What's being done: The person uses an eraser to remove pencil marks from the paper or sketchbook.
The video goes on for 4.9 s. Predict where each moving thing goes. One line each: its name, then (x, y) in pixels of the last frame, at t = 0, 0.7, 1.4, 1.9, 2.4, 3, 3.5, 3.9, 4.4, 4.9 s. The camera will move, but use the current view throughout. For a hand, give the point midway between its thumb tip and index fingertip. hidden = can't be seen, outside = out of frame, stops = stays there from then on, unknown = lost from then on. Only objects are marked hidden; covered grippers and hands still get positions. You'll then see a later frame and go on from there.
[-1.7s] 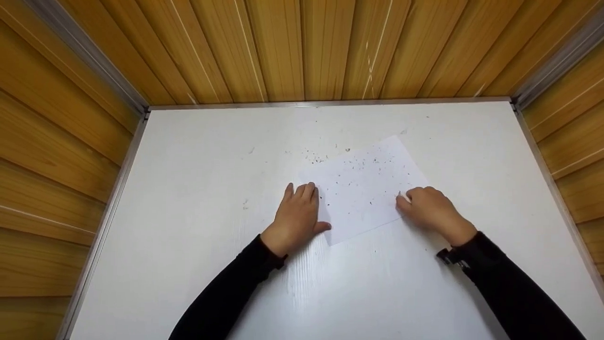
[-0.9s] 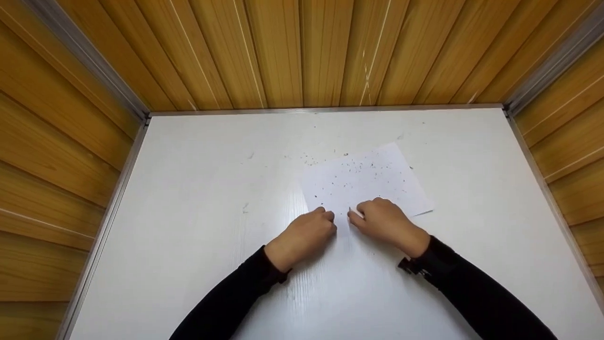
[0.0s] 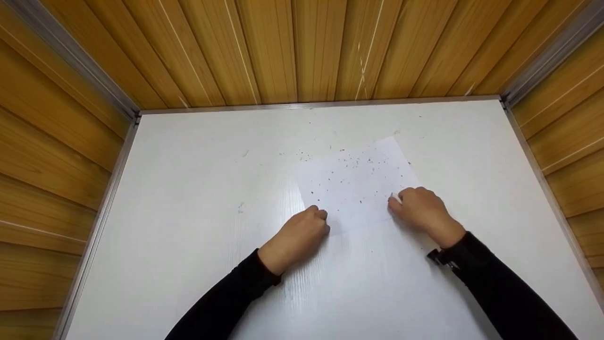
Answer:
small white eraser: (394, 197) (347, 210) (356, 209) (367, 201) (362, 203) (355, 206) (407, 191) (342, 215) (397, 193) (351, 212)
right hand: (400, 208) (359, 220) (365, 220) (377, 212) unknown

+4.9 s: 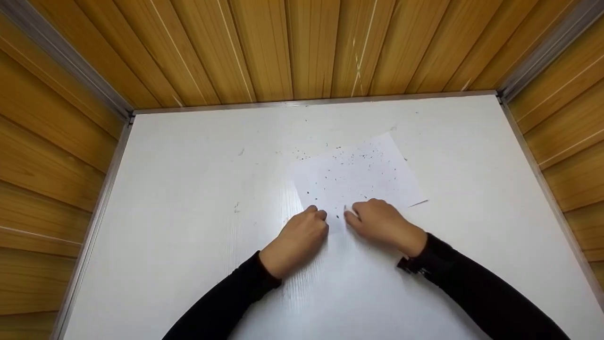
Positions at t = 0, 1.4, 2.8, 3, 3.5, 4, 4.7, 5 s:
small white eraser: (349, 210) (333, 212) (345, 200) (383, 183) (373, 200) (394, 189) (372, 199) (386, 193)
right hand: (360, 221) (345, 221) (356, 210) (386, 193) (383, 210) (401, 200) (382, 211) (394, 206)

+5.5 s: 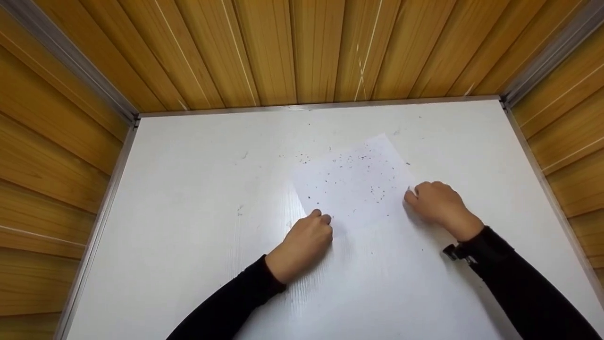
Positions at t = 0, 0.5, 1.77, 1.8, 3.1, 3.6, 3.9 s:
small white eraser: (412, 190) (379, 197) (331, 212) (332, 212) (334, 203) (401, 184) (381, 184)
white sheet of paper: (358, 183) (356, 182) (358, 182) (358, 182) (374, 189) (373, 194) (369, 194)
right hand: (416, 203) (392, 208) (343, 222) (345, 220) (347, 212) (406, 195) (395, 195)

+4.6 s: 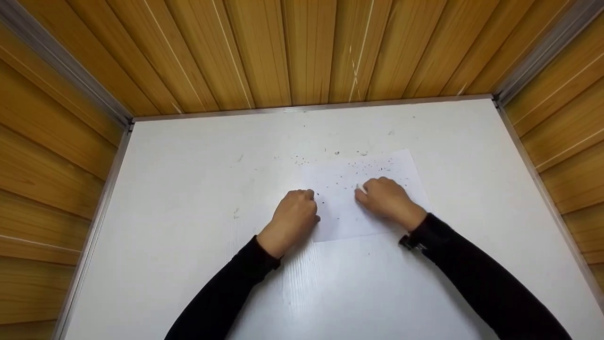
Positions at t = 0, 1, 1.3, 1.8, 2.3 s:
small white eraser: (361, 188) (343, 195) (398, 188) (340, 180) (373, 175)
right hand: (369, 199) (355, 206) (402, 201) (351, 192) (380, 184)

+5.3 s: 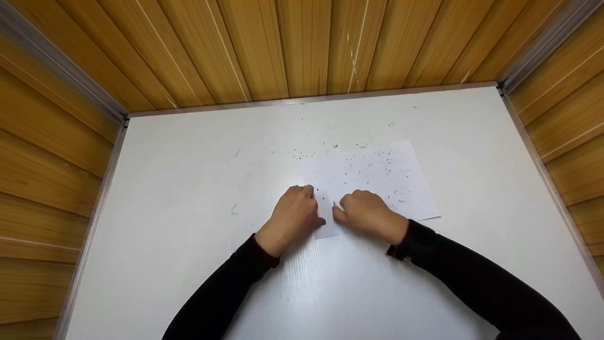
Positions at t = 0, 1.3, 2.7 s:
small white eraser: (337, 205) (371, 205) (411, 158)
right hand: (351, 215) (379, 217) (414, 170)

